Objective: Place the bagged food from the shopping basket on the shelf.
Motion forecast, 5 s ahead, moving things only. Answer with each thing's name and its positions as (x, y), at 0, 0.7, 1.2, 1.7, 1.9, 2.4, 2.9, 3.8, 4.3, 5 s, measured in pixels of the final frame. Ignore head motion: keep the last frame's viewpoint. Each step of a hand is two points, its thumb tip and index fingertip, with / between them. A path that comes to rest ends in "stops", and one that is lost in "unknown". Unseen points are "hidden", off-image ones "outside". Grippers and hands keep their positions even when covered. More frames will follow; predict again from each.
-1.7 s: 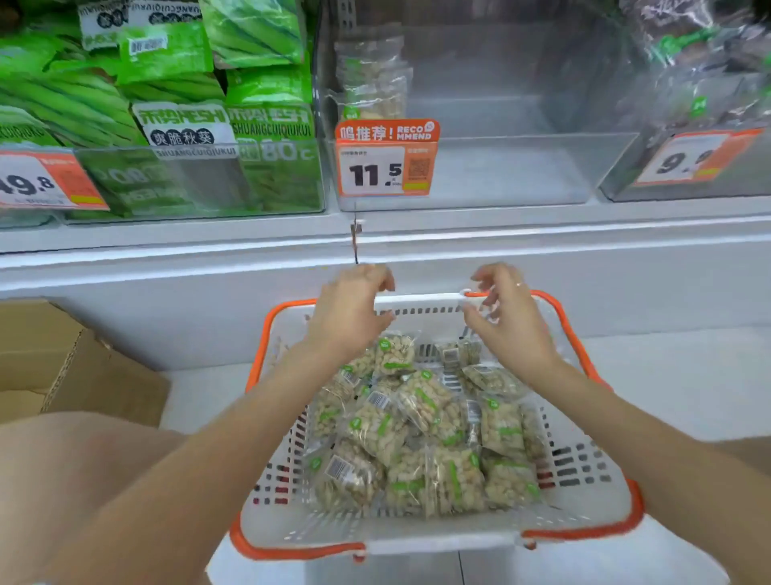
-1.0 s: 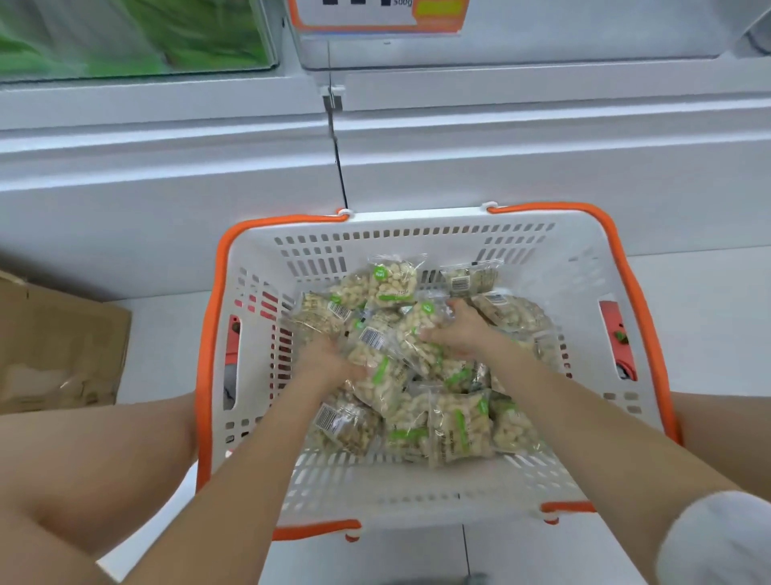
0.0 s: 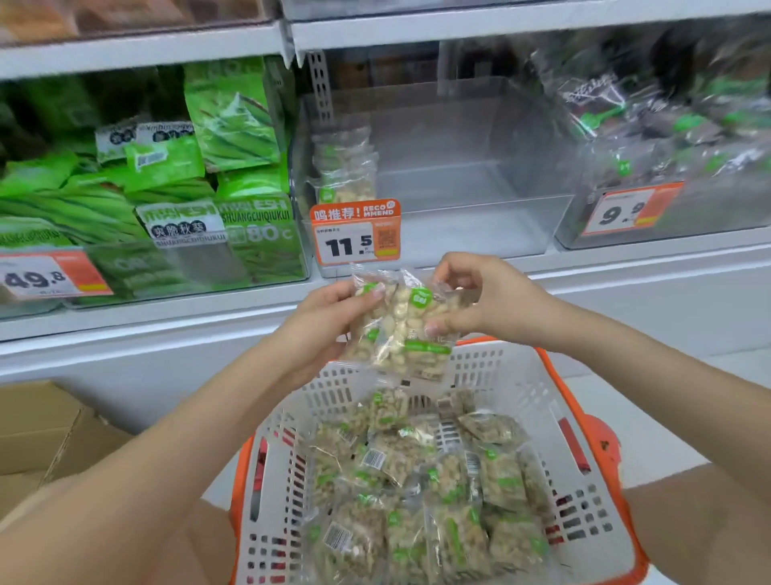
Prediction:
clear peanut bag with green label: (418, 328) (407, 284) (392, 266) (406, 221) (421, 119) (337, 178) (341, 192) (338, 194) (345, 192) (345, 192)
left hand: (390, 293)/(398, 297) (424, 267)/(407, 264) (402, 251)/(398, 241) (372, 205)/(378, 219) (329, 234)/(319, 224) (328, 238)/(313, 223) (327, 238)/(315, 221) (329, 244)/(313, 223) (354, 342)/(343, 328) (367, 524)/(350, 513)
right hand: (421, 335)/(436, 299) (406, 283)/(418, 212) (402, 308)/(391, 210) (415, 266)/(421, 181) (418, 166)/(436, 79) (355, 219)/(351, 108) (354, 206)/(352, 175) (352, 216)/(346, 176) (420, 315)/(424, 293) (447, 536)/(443, 504)

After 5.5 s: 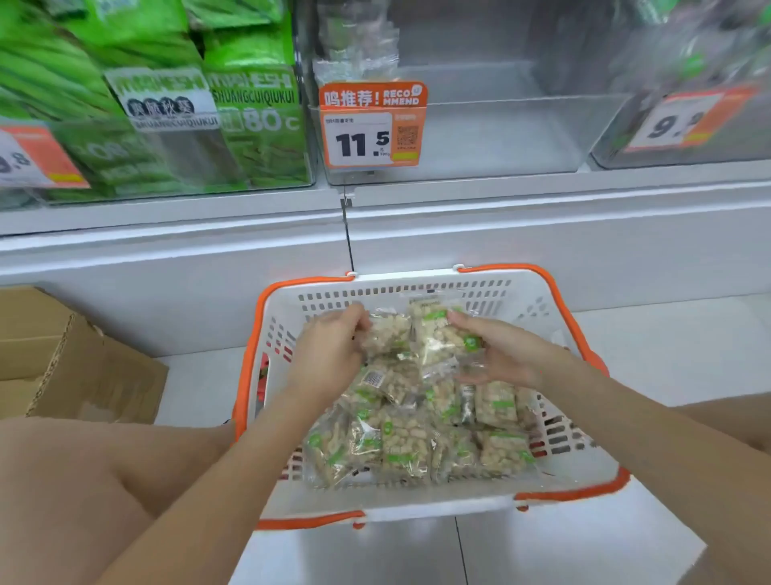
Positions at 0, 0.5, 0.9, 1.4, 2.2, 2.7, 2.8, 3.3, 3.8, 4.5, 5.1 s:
clear peanut bag with green label: (443, 335) (479, 209) (454, 190) (441, 202) (440, 210) (433, 172) (432, 172) (443, 159) (484, 112) (454, 18) (422, 32)
clear peanut bag with green label: (383, 334) (423, 235) (397, 215) (360, 193) hidden hidden hidden hidden hidden hidden hidden
left hand: (348, 343)/(362, 325) (416, 297)/(418, 219) (399, 234)/(396, 230) (363, 210)/(369, 191) (433, 239)/(412, 209) (427, 208)/(410, 175) (424, 208)/(410, 172) (446, 200)/(420, 146) (424, 120)/(406, 90) (372, 131)/(368, 75) (376, 127)/(374, 79)
right hand: (442, 316)/(438, 321) (478, 194)/(443, 211) (449, 180)/(428, 198) (443, 234)/(444, 203) (429, 206)/(454, 107) (418, 234)/(438, 120) (415, 236)/(442, 116) (426, 226)/(456, 121) (466, 184)/(503, 76) (447, 51)/outside (423, 67)/outside

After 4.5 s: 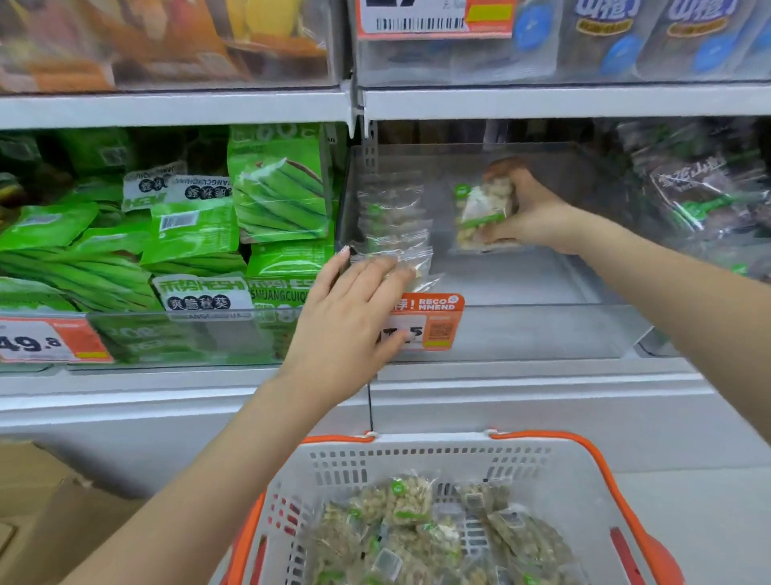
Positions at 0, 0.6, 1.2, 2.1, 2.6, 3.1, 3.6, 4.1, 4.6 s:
clear peanut bag with green label: (484, 213) (452, 211) (456, 217) (454, 218) stops
clear peanut bag with green label: outside outside outside outside outside outside outside (464, 554) (487, 462)
clear peanut bag with green label: outside outside outside outside outside outside outside (392, 539) (434, 451)
left hand: (406, 329)/(404, 274) (410, 322)/(409, 277) (412, 323)/(411, 279) (411, 324)/(410, 280) (417, 345)/(410, 312) outside outside (396, 482)/(403, 485) (425, 342)/(473, 368)
right hand: (477, 235)/(485, 179) (452, 236)/(478, 172) (447, 232)/(480, 186) (443, 238)/(473, 200) (557, 259)/(580, 220) outside outside (472, 494)/(462, 469) (495, 398)/(488, 395)

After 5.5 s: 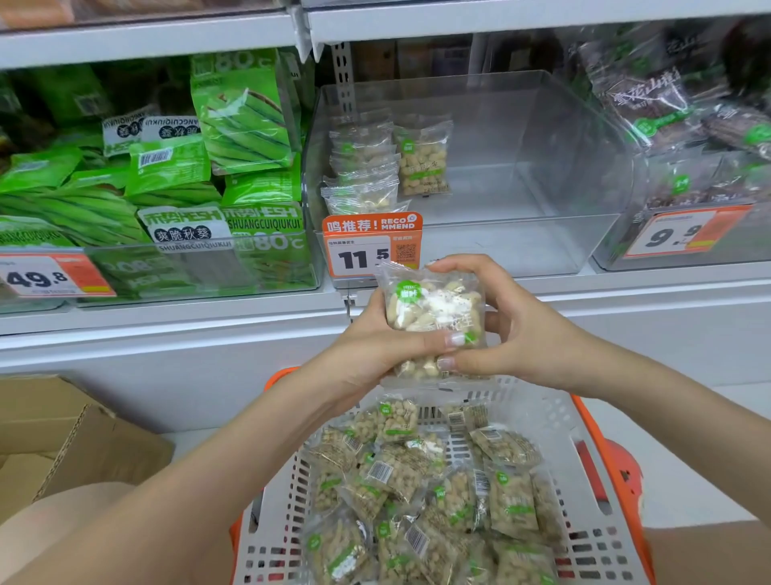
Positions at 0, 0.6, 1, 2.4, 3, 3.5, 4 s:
clear peanut bag with green label: (434, 321) (482, 242) (469, 138) (427, 174) stops
left hand: (458, 350)/(433, 292) (405, 234)/(377, 220) (362, 278)/(371, 201) (358, 266)/(374, 198) (370, 274)/(373, 193) (394, 436)/(378, 393) (358, 500)/(350, 498)
right hand: (438, 364)/(430, 270) (470, 296)/(496, 194) (457, 170)/(479, 98) (428, 203)/(444, 137) (439, 195)/(459, 135) (467, 447)/(462, 415) (433, 547)/(444, 505)

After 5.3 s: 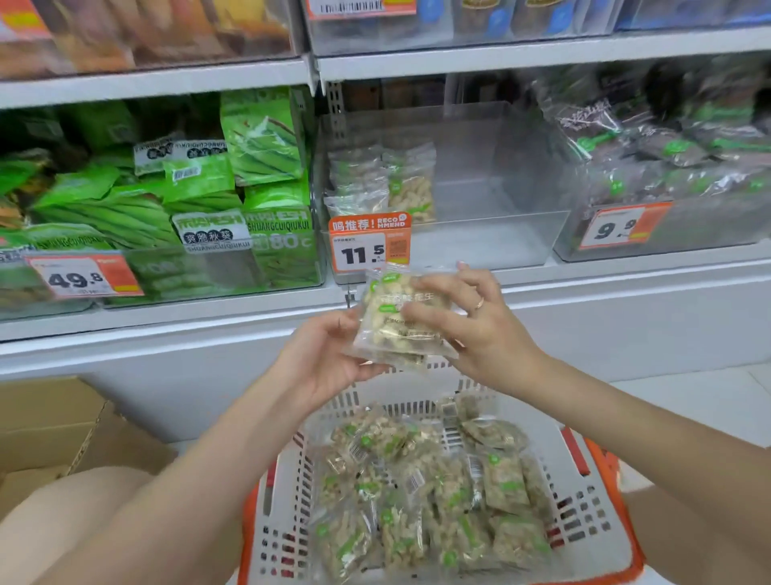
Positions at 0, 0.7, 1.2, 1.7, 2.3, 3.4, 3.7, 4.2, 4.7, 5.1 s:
clear peanut bag with green label: (404, 316) (388, 287) (419, 301) (425, 271) (428, 184) (416, 208) (417, 206) (428, 222) stops
left hand: (366, 322)/(390, 307) (401, 327)/(379, 266) (426, 340)/(415, 286) (436, 314)/(412, 253) (358, 237)/(351, 204) (363, 244)/(362, 219) (364, 245)/(363, 220) (343, 251)/(343, 219) (385, 449)/(370, 431) (427, 508)/(410, 448)
right hand: (430, 320)/(402, 302) (401, 333)/(389, 268) (413, 357)/(416, 257) (413, 324)/(431, 234) (424, 218)/(424, 155) (422, 233)/(429, 161) (420, 230)/(425, 163) (437, 200)/(441, 160) (455, 458)/(453, 427) (435, 477)/(431, 457)

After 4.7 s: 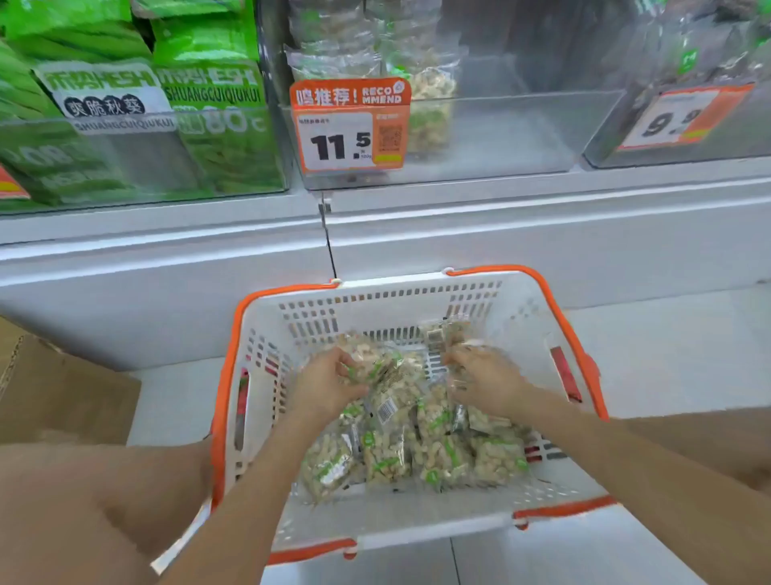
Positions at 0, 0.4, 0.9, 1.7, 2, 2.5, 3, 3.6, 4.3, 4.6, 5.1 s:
clear peanut bag with green label: (401, 384) (401, 384) (366, 377) (381, 417) (389, 412) (395, 397) (398, 299) hidden hidden hidden hidden
clear peanut bag with green label: (489, 403) (489, 403) (483, 402) (480, 401) (460, 403) (441, 376) (423, 293) (451, 141) (437, 39) (436, 60) (430, 98)
left hand: (369, 385)/(353, 366) (411, 436)/(394, 378) (374, 384)/(353, 372) (381, 411)/(355, 397) (395, 405)/(368, 393) (399, 382)/(369, 358) (462, 306)/(402, 282) (472, 147)/(440, 105) (363, 126)/(346, 87) (356, 122)/(345, 92) (357, 124)/(344, 89)
right hand: (444, 391)/(442, 359) (420, 407)/(416, 387) (477, 369)/(486, 349) (455, 415)/(492, 412) (438, 420)/(482, 395) (429, 370)/(440, 349) (442, 270)/(426, 279) (476, 166)/(474, 53) (443, 87)/outside (436, 61)/(423, 2) (434, 108)/(423, 59)

